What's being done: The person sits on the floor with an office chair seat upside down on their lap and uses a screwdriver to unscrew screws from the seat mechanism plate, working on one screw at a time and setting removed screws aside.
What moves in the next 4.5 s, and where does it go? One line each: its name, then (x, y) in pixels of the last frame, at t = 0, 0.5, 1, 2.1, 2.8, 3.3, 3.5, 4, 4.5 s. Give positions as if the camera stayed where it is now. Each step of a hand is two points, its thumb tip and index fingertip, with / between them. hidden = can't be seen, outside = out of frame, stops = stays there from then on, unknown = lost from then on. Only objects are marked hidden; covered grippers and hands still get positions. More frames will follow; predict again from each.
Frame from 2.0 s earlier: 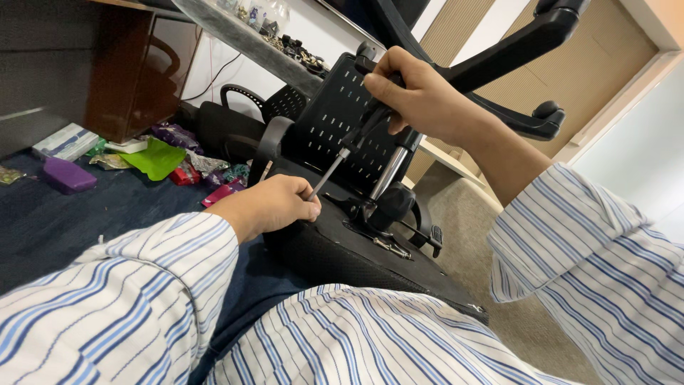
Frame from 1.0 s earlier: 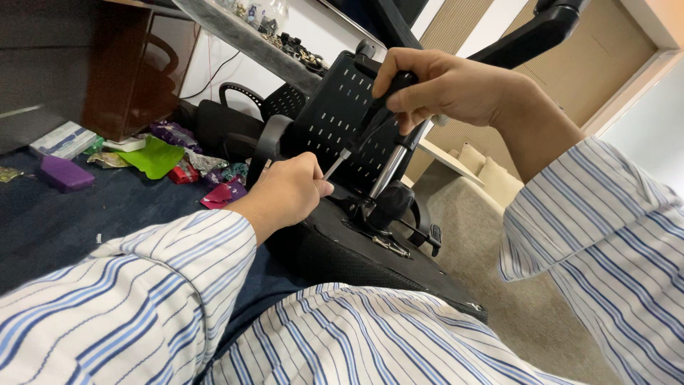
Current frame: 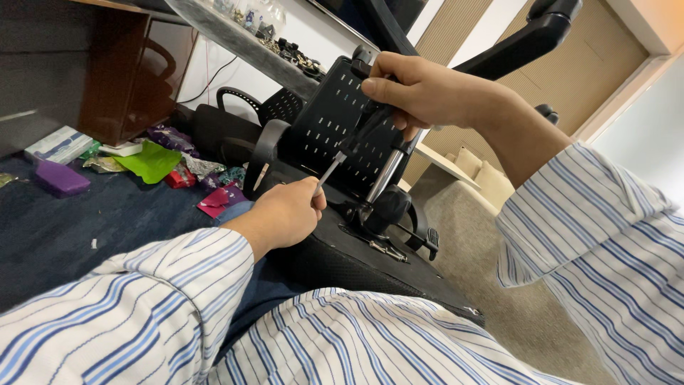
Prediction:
right hand: (365, 84)/(377, 95) (380, 79)/(375, 93) (379, 99)/(375, 96) (380, 105)/(373, 101) (382, 104)/(379, 104) (377, 96)/(380, 102) (376, 104)/(369, 95) (382, 91)/(385, 103) (381, 102)/(375, 93)

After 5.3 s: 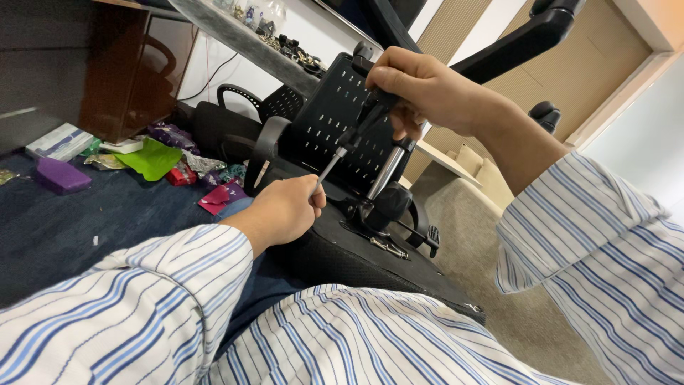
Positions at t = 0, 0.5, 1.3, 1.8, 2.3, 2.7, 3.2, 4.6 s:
right hand: (381, 72)/(376, 89) (382, 72)/(382, 87) (379, 81)/(385, 94) (382, 74)/(384, 87) (371, 76)/(378, 53) (392, 73)/(385, 65) (403, 78)/(415, 73) (407, 63)/(400, 65)

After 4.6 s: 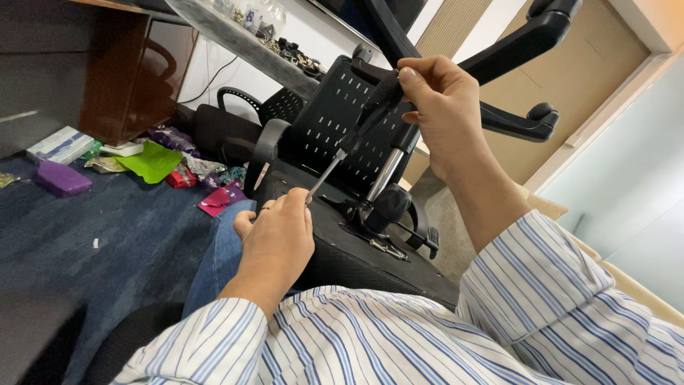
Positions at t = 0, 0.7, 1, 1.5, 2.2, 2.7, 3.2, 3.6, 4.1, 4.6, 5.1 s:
black-handled screwdriver: (355, 136) (362, 142) (360, 141) (362, 145) (362, 143) (366, 146) (366, 146) (366, 143) (364, 142) (366, 145) (368, 147)
right hand: (404, 68)/(398, 70) (409, 88)/(407, 82) (406, 81)/(406, 83) (411, 83)/(410, 83) (415, 85)/(411, 78) (424, 85)/(420, 91) (424, 91)/(416, 89) (420, 99)/(418, 79) (414, 100)/(415, 77) (416, 101)/(417, 83) (422, 99)/(423, 87)

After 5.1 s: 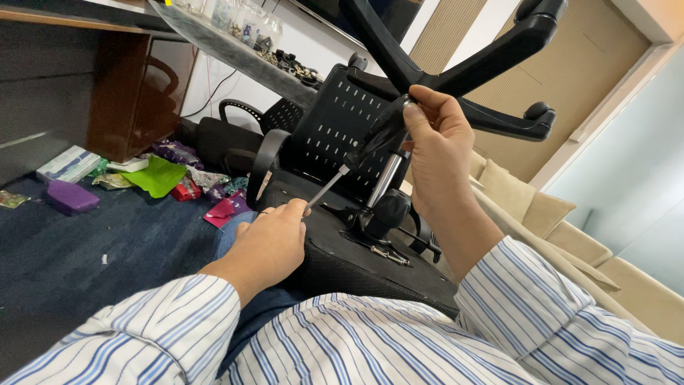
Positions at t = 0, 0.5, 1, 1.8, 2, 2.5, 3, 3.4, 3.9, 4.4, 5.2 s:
right hand: (409, 104)/(409, 92) (419, 111)/(417, 103) (415, 112)/(417, 101) (399, 113)/(416, 99) (402, 116)/(416, 99) (392, 112)/(414, 96) (395, 113)/(416, 99) (397, 113)/(413, 98) (402, 113)/(417, 102) (401, 111)/(417, 100) (407, 110)/(413, 97)

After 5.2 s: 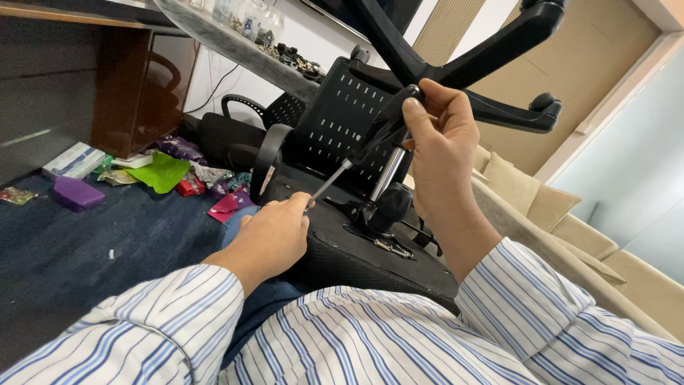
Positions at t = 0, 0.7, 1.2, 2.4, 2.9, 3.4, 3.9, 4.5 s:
black-handled screwdriver: (361, 147) (366, 149) (359, 144) (357, 140) (358, 143) (355, 143) (358, 140) (348, 136)
right hand: (410, 102)/(417, 88) (413, 103)/(421, 92) (399, 101)/(407, 82) (375, 90)/(380, 102) (377, 101)/(377, 106) (372, 91)/(370, 93) (375, 106)/(373, 87) (363, 91)/(362, 82)

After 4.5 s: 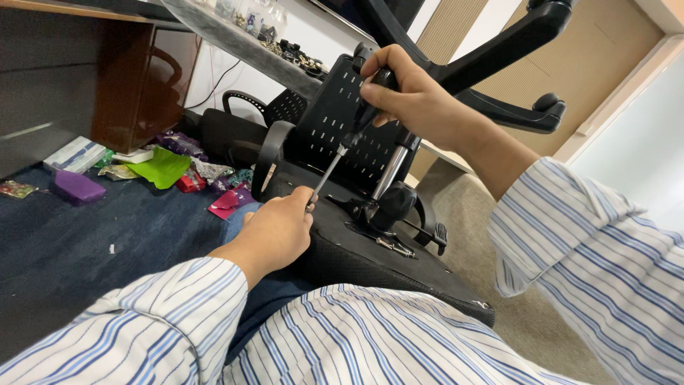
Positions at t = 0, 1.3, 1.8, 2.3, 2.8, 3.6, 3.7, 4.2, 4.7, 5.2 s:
black-handled screwdriver: (352, 134) (355, 136) (361, 140) (365, 143) (362, 141) (363, 141) (362, 141) (357, 141) (363, 144) (358, 145)
right hand: (368, 89)/(368, 80) (392, 74)/(383, 61) (384, 79)/(389, 100) (388, 90)/(391, 106) (387, 92)/(390, 103) (386, 107)/(384, 99) (386, 99)/(385, 96) (379, 84)/(379, 90) (389, 99)/(383, 101) (379, 112)/(377, 101)

